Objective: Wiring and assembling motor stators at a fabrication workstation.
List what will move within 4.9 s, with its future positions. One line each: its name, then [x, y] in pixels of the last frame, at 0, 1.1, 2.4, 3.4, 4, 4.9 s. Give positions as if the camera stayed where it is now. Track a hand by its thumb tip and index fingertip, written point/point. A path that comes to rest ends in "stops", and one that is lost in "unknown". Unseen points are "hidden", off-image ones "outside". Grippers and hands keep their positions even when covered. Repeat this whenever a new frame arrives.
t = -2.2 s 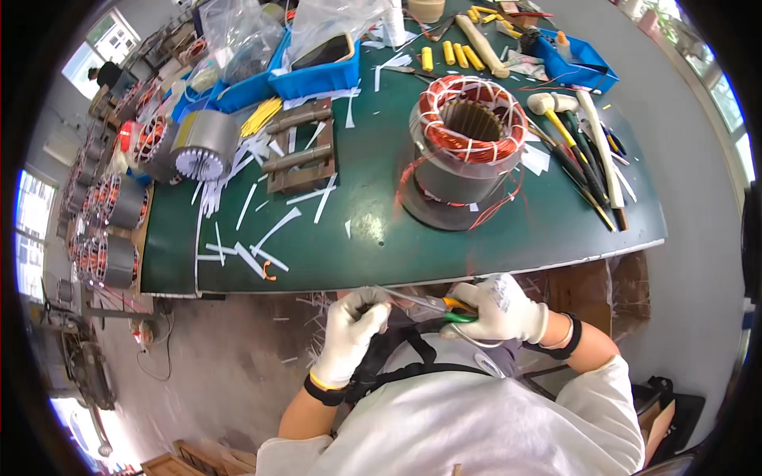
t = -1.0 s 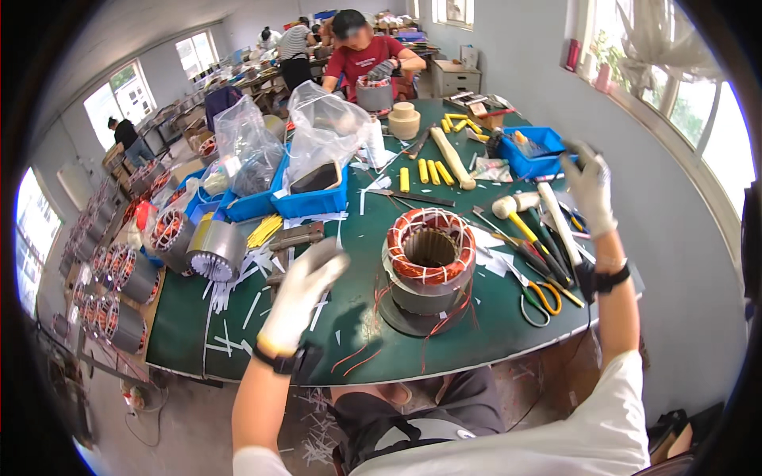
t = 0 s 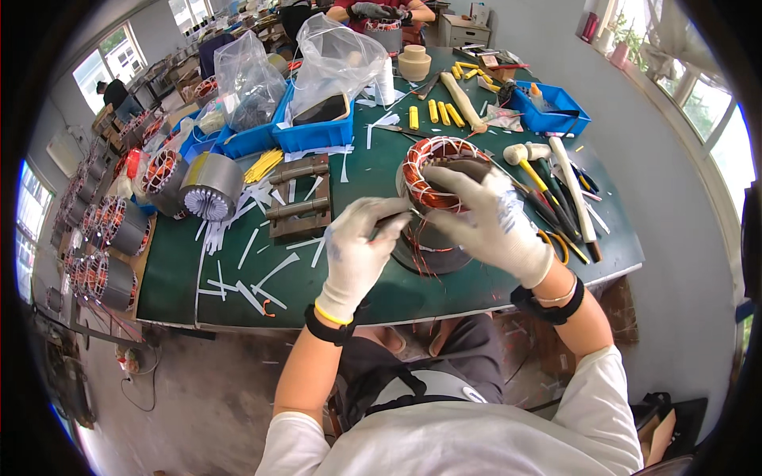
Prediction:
scissors with orange and green handles: [548, 242] [548, 242] [548, 242] [445, 278] [469, 277] [565, 235]
dark piece of sandpaper: [468, 171] [456, 190] [521, 219] hidden hidden hidden
left hand: [400, 217]/[396, 201] [411, 215]/[411, 207] [448, 222]/[452, 222] [374, 249]/[378, 254] [351, 260]/[354, 261] [510, 210]/[512, 212]
right hand: [435, 207]/[430, 179] [444, 226]/[443, 207] [496, 238]/[495, 231] [440, 297]/[454, 286] [473, 303]/[486, 278] [534, 192]/[529, 184]

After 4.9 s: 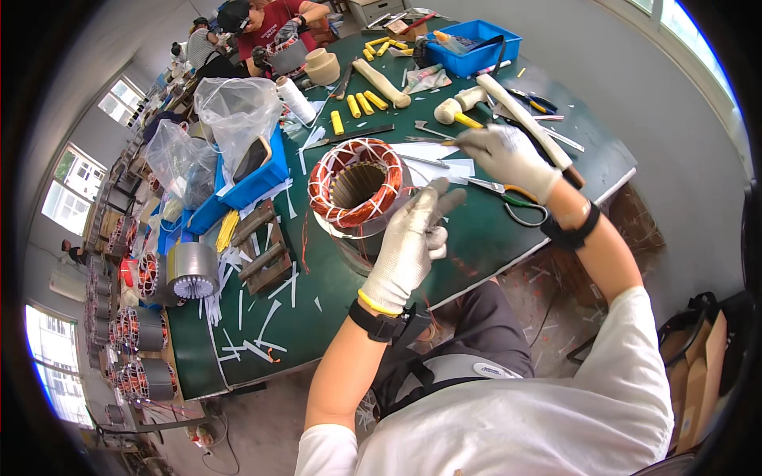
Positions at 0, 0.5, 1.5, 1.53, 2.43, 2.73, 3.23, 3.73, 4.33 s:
scissors with orange and green handles: [504, 193] [504, 193] [541, 195] [540, 196] [472, 249] [447, 257] [423, 252] [516, 188] [507, 193]
left hand: [429, 190]/[445, 184] [407, 228]/[413, 228] [389, 225]/[395, 226] [393, 223]/[398, 224] [377, 235]/[381, 236] [370, 234]/[374, 237] [380, 235]/[384, 242] [371, 295]/[360, 268] [447, 315]/[422, 235]
right hand: [466, 150]/[459, 143] [494, 238]/[490, 214] [525, 237]/[522, 206] [522, 239]/[519, 208] [473, 281]/[482, 262] [451, 281]/[462, 266] [426, 282]/[433, 257] [517, 205]/[527, 185] [462, 316]/[429, 300]

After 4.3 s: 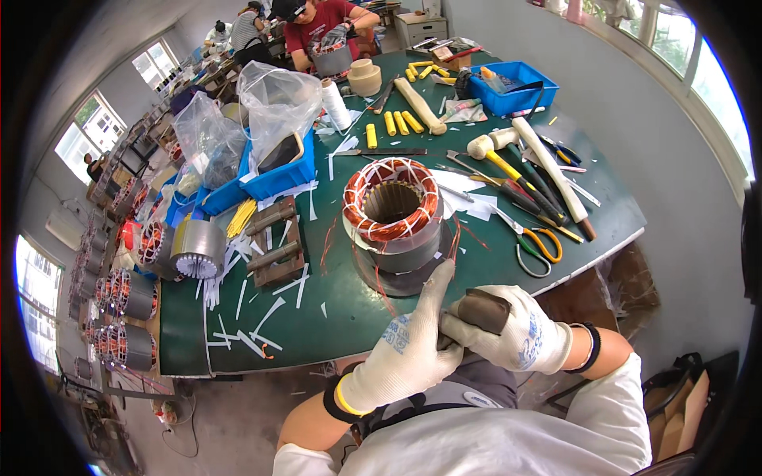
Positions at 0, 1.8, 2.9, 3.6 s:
stator with laced copper windings: [393, 214] [393, 214] [385, 239] [395, 224]
dark piece of sandpaper: [483, 311] [594, 106] [535, 113] hidden
left hand: [456, 342]/[447, 263] [383, 310]/[364, 276] [319, 215]/[322, 201] [336, 194]/[343, 179]
right hand: [469, 344]/[443, 325] [588, 80]/[581, 80] [533, 127]/[526, 119] [561, 126]/[550, 115]

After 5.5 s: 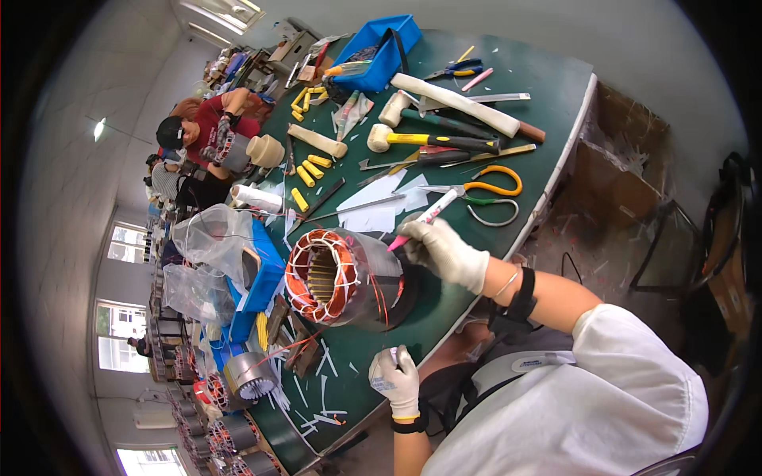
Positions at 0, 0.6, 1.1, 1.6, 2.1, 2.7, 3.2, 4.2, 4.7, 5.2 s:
stator with laced copper windings: [341, 278] [341, 278] [341, 278] [341, 278] [341, 278] [340, 277] [385, 269] [353, 317] [285, 424] [265, 422]
white marker with pink tip: [427, 217] [441, 243] [466, 287] [472, 308] [415, 72] [360, 113] stops
small marker cap: [395, 355] [398, 346] [427, 339] [444, 351] hidden hidden hidden hidden hidden hidden
left hand: [400, 347]/[397, 354] [408, 344]/[399, 337] [439, 342]/[426, 326] [429, 347]/[458, 364] [383, 345]/[346, 331] [359, 293]/[282, 284] [217, 327]/[219, 313] [331, 345]/[327, 340] [275, 434]/[273, 429] [258, 430]/[258, 428]
right hand: [402, 229]/[400, 235] [423, 255]/[419, 262] [448, 319]/[442, 308] [456, 350]/[451, 340] [440, 71]/[429, 65] [428, 188]/[406, 173] [379, 255]/[386, 217] [341, 301]/[348, 283] [273, 420]/[280, 407] [257, 418]/[263, 405]

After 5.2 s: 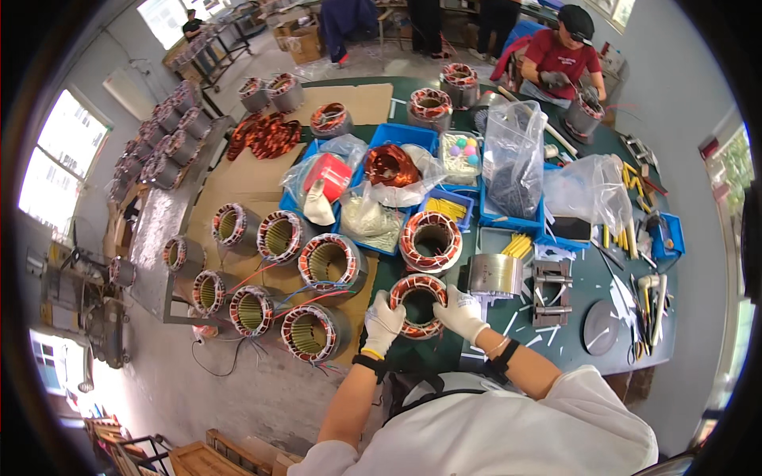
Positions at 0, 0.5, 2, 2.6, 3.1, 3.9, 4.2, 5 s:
round dark turntable disc: [600, 327] [600, 327] [596, 326] [679, 366] [577, 322] [566, 343] [566, 343] hidden
left hand: [399, 304]/[391, 298] [398, 295]/[389, 294] [582, 328]/[564, 309] [598, 327]/[592, 313] [502, 374]/[492, 370] [296, 347]/[299, 342] [305, 342]/[309, 339] [307, 439]/[312, 442]
right hand: [436, 304]/[446, 295] [431, 305]/[445, 296] [601, 338]/[608, 335] [668, 378]/[668, 374] [598, 325]/[593, 322] [422, 383]/[415, 382] [375, 367]/[376, 360] [331, 411]/[331, 402]

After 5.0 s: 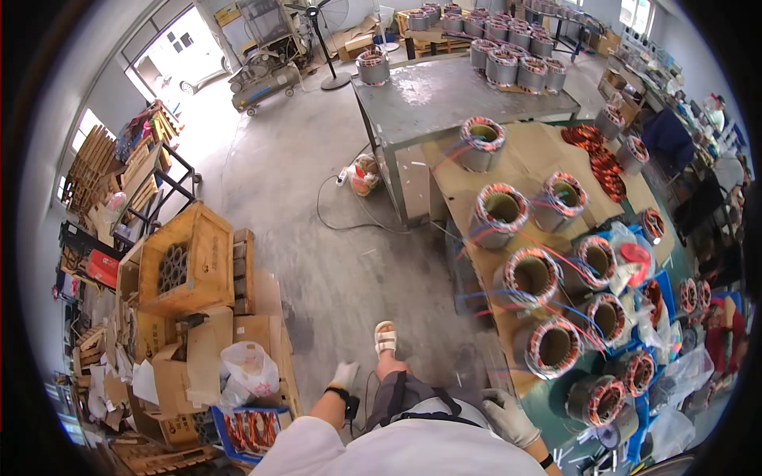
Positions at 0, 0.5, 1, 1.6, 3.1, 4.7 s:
stator with red and blue leads: [373, 67] [373, 67] [373, 67] [373, 67] [373, 67] [383, 82]
left hand: [358, 364]/[356, 369] [271, 299]/[272, 300] [273, 265]/[276, 267] [295, 173]/[291, 175] [333, 83]/[336, 86] [366, 61]/[378, 66]
right hand: [485, 405]/[482, 396] [387, 216]/[392, 212] [426, 134]/[429, 124] [413, 147]/[417, 141] [383, 157]/[389, 159] [405, 109]/[394, 108]

